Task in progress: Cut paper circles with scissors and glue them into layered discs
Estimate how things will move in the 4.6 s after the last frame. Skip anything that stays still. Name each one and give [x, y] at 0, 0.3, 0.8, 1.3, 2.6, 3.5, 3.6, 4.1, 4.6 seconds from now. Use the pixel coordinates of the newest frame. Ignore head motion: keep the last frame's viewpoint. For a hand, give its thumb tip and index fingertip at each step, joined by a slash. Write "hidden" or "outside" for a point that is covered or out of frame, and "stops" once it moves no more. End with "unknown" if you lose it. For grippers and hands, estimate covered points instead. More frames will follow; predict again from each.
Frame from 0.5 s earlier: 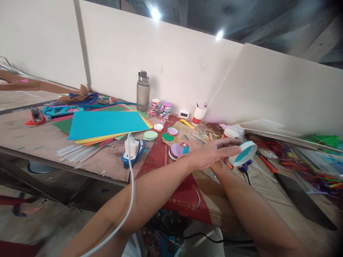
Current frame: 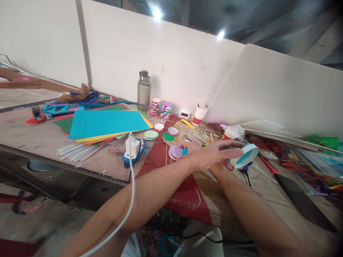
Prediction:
teal paper circle: [185, 151] [195, 143] [212, 129] [218, 124] [221, 128] [221, 128] [219, 128] [218, 126] [221, 127]
white-rimmed teal disc: [246, 156] [226, 131] [191, 114] [202, 127] hidden hidden hidden [200, 127] [197, 143]
left hand: [245, 152]/[247, 149] [218, 120]/[227, 124] [184, 107]/[193, 113] [201, 117]/[204, 123] [213, 130]/[209, 128] [209, 123]/[211, 126] [205, 120]/[209, 125] [201, 118]/[204, 123] [200, 136]/[196, 140]

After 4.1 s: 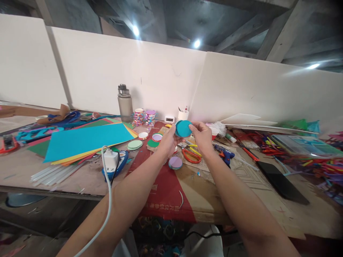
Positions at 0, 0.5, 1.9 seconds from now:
white-rimmed teal disc: [178, 131] [181, 146] hidden
red-handled scissors: [189, 153] [189, 153] [191, 142]
left hand: [176, 122]/[182, 127] [182, 139]/[179, 143] [181, 126]/[177, 125]
right hand: [189, 125]/[189, 125] [192, 123]/[195, 129] [192, 145]/[190, 137]

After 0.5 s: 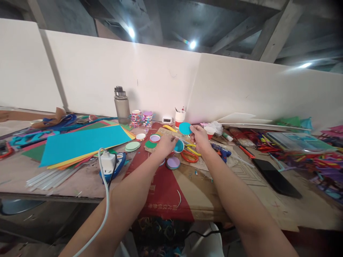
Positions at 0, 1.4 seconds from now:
teal paper circle: [185, 128] [174, 129]
red-handled scissors: [188, 155] [188, 142]
left hand: [179, 139]/[176, 144] [177, 127]/[174, 126]
right hand: [189, 123]/[191, 129] [190, 145]/[187, 137]

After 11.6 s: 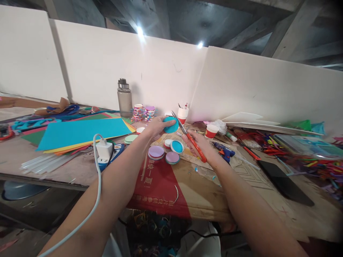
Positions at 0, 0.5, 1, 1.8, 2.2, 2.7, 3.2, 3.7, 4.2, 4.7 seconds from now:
teal paper circle: [170, 125] [172, 126] [172, 126] [176, 129] [173, 129] [181, 138] [177, 133] [180, 130] [187, 129] [188, 129]
white-rimmed teal disc: [177, 147] [177, 147] [177, 147] [177, 147] [176, 146] [191, 137] [186, 131] [190, 127] hidden hidden
red-handled scissors: hidden hidden [192, 138] [190, 151] stops
left hand: [181, 122]/[174, 123] [181, 122]/[175, 124] [182, 123]/[176, 124] [183, 129]/[179, 125] [176, 126]/[176, 126] [189, 137]/[185, 138] [182, 130]/[179, 132] [184, 125]/[181, 128] [186, 128]/[180, 133] [190, 129]/[186, 129]

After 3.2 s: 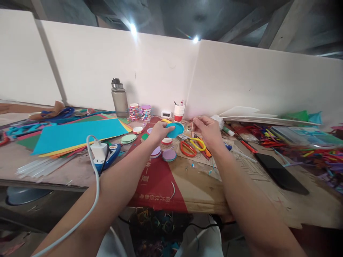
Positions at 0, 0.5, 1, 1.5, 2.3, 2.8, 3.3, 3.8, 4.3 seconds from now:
teal paper circle: [173, 131] [175, 128] [183, 126] [183, 126] [183, 124] [188, 125] [178, 128] [173, 124] [168, 120]
white-rimmed teal disc: [180, 128] [183, 124] hidden hidden [181, 125] [183, 139] [177, 145] stops
red-handled scissors: [186, 147] [186, 147] [186, 147] [186, 147] [186, 147] [186, 147] [186, 147] [185, 149] [191, 128]
left hand: [178, 127]/[175, 129] [179, 123]/[177, 126] [182, 125]/[176, 131] [185, 126]/[181, 126] [183, 125]/[181, 125] [185, 139]/[181, 137] [185, 125]/[182, 128] [179, 122]/[175, 120] [173, 117]/[168, 117]
right hand: [195, 120]/[190, 121] [178, 134]/[183, 117] [180, 133]/[184, 120] [180, 133]/[184, 118] [181, 130]/[185, 116] [194, 121]/[196, 123] [189, 123]/[187, 126] [187, 147]/[187, 140] [186, 133]/[187, 119]

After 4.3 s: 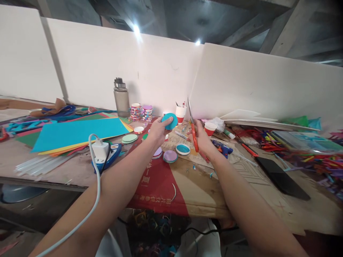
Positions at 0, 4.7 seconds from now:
red-handled scissors: [193, 130] [185, 136]
right hand: [188, 135]/[189, 120] [177, 137]/[183, 139]

